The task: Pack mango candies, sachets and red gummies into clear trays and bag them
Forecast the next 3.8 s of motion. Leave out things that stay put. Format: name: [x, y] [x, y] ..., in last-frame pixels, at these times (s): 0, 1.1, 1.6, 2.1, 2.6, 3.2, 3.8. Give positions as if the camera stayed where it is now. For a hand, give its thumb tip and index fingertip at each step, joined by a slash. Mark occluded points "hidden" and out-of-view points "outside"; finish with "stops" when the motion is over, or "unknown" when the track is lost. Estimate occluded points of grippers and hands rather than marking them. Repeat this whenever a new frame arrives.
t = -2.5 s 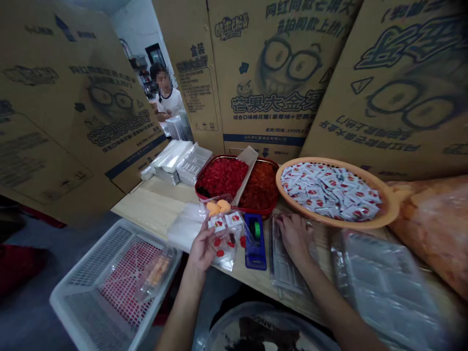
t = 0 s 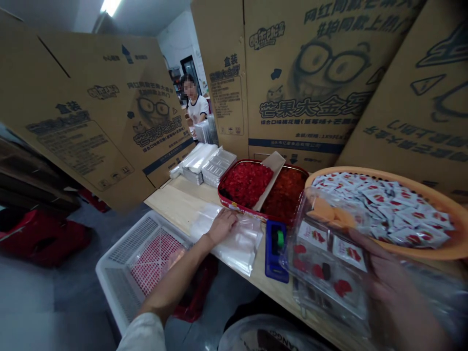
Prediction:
clear tray of candies: [331, 255] [322, 206] [310, 194] [303, 194] [300, 202] [288, 206] [271, 219]
clear plastic lid: [331, 253] [322, 205] [311, 193] [305, 193] [301, 201] [290, 205] [271, 218]
clear plastic bag: [233, 239] [249, 243] [246, 247] [249, 249] [255, 245] [258, 253] [263, 268]
left hand: [239, 225]/[239, 223] [261, 225]/[255, 219] [260, 226]/[247, 226] [261, 231]/[249, 227] [254, 223]/[244, 225] [259, 224]/[259, 228] [256, 209]/[256, 212]
right hand: [341, 233]/[335, 222] [348, 202]/[344, 193] [333, 189]/[328, 183] [324, 189]/[320, 186] [319, 196]/[318, 187] [300, 196]/[300, 189] [289, 190]/[293, 180]

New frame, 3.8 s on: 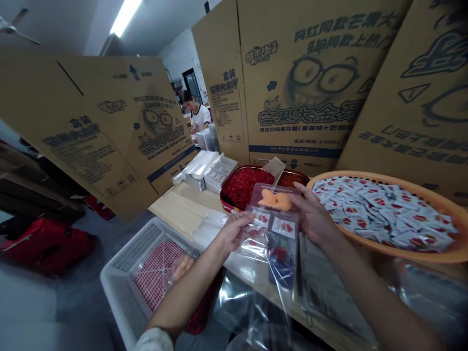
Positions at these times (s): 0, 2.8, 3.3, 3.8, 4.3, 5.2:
clear tray of candies: [272, 224] hidden [189, 264] stops
clear compartment tray: [435, 304] [453, 349] outside outside outside outside
right hand: [289, 196]/[292, 186] [435, 281]/[422, 267] [437, 274]/[425, 274] unknown

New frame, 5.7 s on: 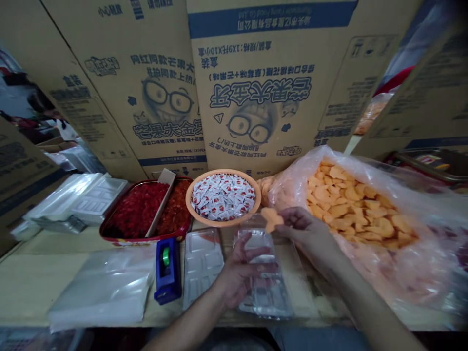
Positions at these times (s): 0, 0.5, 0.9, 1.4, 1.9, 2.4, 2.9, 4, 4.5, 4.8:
clear compartment tray: [262, 271] [263, 268] [258, 265] [254, 267] [234, 263] [202, 261] [193, 255] [178, 249] [160, 252] [142, 257]
orange mango candy: [271, 218] [258, 231] [251, 229] [242, 225] [220, 230] [194, 230] [184, 225] [166, 226] [149, 227] [133, 234]
orange mango candy: hidden hidden hidden hidden [234, 225] [206, 226] [196, 222] [177, 222] [161, 223] [144, 228]
white and red sachet: hidden hidden hidden hidden hidden hidden hidden [167, 247] [150, 247] [134, 254]
white and red sachet: hidden hidden hidden hidden hidden hidden hidden hidden [169, 229] [154, 242]
left hand: [268, 270]/[253, 234] [267, 270]/[252, 235] [259, 264]/[242, 232] [248, 260]/[237, 231] [228, 267]/[217, 235] [197, 261]/[194, 234] [183, 258]/[184, 231] [162, 266]/[166, 231] [147, 267]/[150, 231] [130, 275]/[134, 238]
right hand: [281, 221]/[285, 214] [281, 220]/[278, 213] [334, 176]/[340, 169] [339, 174]/[334, 176] [239, 221]/[236, 218] [232, 202]/[230, 200] [233, 195]/[234, 196] [236, 194]/[236, 195] [164, 222]/[172, 228] [149, 242]/[146, 245]

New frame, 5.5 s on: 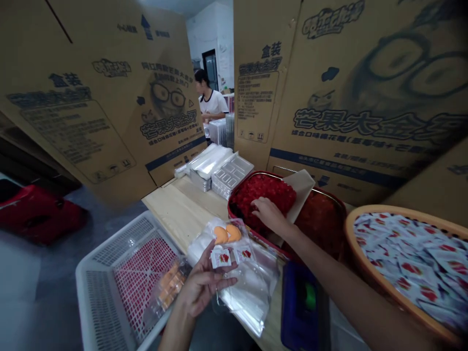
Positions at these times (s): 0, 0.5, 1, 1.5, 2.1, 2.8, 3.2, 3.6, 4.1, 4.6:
clear compartment tray: [235, 263] [231, 250] [232, 239] [233, 241] [234, 238] [236, 240] [239, 240] stops
orange mango candy: [220, 235] [214, 226] [217, 216] [219, 217] [220, 217] [223, 217] stops
orange mango candy: [233, 232] [227, 222] [228, 214] [229, 215] [231, 214] [234, 215] stops
white and red sachet: [222, 257] [217, 245] [222, 232] [222, 233] [223, 232] [226, 233] [228, 233] stops
white and red sachet: [245, 253] [238, 240] [238, 228] [237, 228] [241, 228] [244, 230] [246, 229] stops
left hand: [221, 279]/[215, 240] [219, 264]/[210, 229] [222, 250]/[216, 221] [223, 248]/[218, 222] [224, 247]/[219, 221] [227, 248]/[223, 222] [229, 247]/[225, 222] [228, 243]/[226, 221] [227, 234]/[228, 222] [226, 234]/[226, 221]
right hand: [255, 212]/[252, 209] [248, 207]/[246, 206] [248, 211]/[244, 209] [244, 238]/[235, 238] [267, 213]/[267, 211] [268, 215]/[265, 213] [271, 218]/[268, 217] [269, 209]/[271, 209] [238, 249]/[239, 247] [266, 217]/[262, 215]

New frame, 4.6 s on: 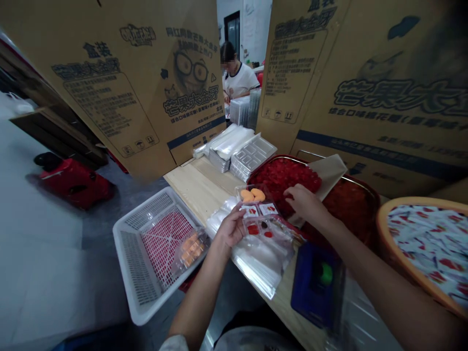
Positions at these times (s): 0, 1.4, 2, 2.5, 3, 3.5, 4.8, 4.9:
clear compartment tray: [260, 217] [269, 226] [272, 235] [271, 238] [278, 242] [277, 246] [370, 271] [375, 271]
orange mango candy: [246, 196] [256, 201] [261, 211] [260, 213] [269, 216] [267, 216] [367, 228] [373, 229]
orange mango candy: [258, 195] [270, 201] [276, 211] [274, 215] [284, 219] hidden [400, 246] [406, 246]
white and red sachet: [250, 211] [257, 219] [260, 231] [259, 232] [267, 236] [270, 238] [348, 248] [354, 249]
white and red sachet: [268, 209] [279, 218] [284, 232] [283, 234] [292, 240] hidden [395, 281] [401, 283]
red gummy: [268, 234] [275, 246] [277, 262] [275, 267] [284, 271] [287, 274] [384, 311] [389, 313]
red gummy pieces: [253, 229] [258, 238] [259, 253] [256, 256] [265, 259] [269, 261] [327, 270] [331, 270]
red gummy pieces: hidden [287, 236] [292, 251] [288, 255] [299, 262] hidden hidden hidden
clear plastic lid: hidden [377, 337] [377, 337] [377, 337] outside [285, 248] [369, 267] [373, 267]
left hand: [246, 211]/[245, 200] [253, 218]/[253, 203] [256, 231]/[256, 213] [254, 234]/[253, 216] [262, 236]/[262, 218] [267, 234]/[267, 221] [263, 235]/[266, 230] [263, 234]/[264, 231]
right hand: [287, 199]/[282, 198] [304, 240]/[294, 230] [358, 271]/[354, 263] [358, 268]/[360, 266] [382, 273]/[369, 283] [262, 196]/[263, 202] [398, 270]/[397, 249] [404, 273]/[404, 252]

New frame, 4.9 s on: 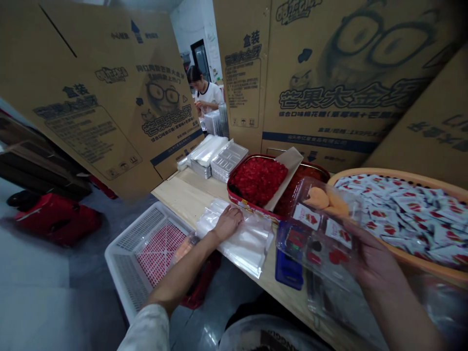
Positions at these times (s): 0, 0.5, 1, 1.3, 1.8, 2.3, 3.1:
clear compartment tray: [323, 229] [342, 222] [350, 214] [337, 195] [321, 189] [326, 193] [330, 187]
orange mango candy: [317, 198] [344, 190] [362, 187] [356, 170] [339, 167] [349, 173] [354, 167]
orange mango candy: [337, 205] [367, 202] [387, 201] [377, 181] [359, 178] [366, 184] [372, 179]
white and red sachet: [308, 216] [327, 207] [336, 197] [327, 178] [311, 177] [320, 180] [320, 174]
white and red sachet: [339, 233] [361, 229] [366, 222] [351, 201] [333, 198] [342, 200] [341, 197]
red gummy: [336, 257] [347, 251] hidden hidden hidden hidden hidden
red gummy pieces: [296, 238] [309, 226] [312, 211] [302, 189] [286, 188] [297, 188] [293, 183]
clear plastic lid: [323, 227] [342, 220] [350, 212] [337, 194] [322, 188] [327, 192] [331, 186]
clear plastic bag: [240, 237] [253, 235] [270, 247] [265, 247] [265, 253] [268, 248] [278, 260]
left hand: [244, 223]/[244, 221] [259, 225]/[256, 207] [265, 213]/[256, 220] [269, 224]/[255, 222] [268, 229]/[256, 228] [268, 224]/[261, 232] [271, 239]/[259, 236]
right hand: [339, 225]/[337, 210] [362, 222]/[359, 205] [373, 216]/[372, 202] [360, 195]/[361, 183] [342, 189]/[346, 185] [351, 193]/[355, 185] [348, 191]/[356, 186]

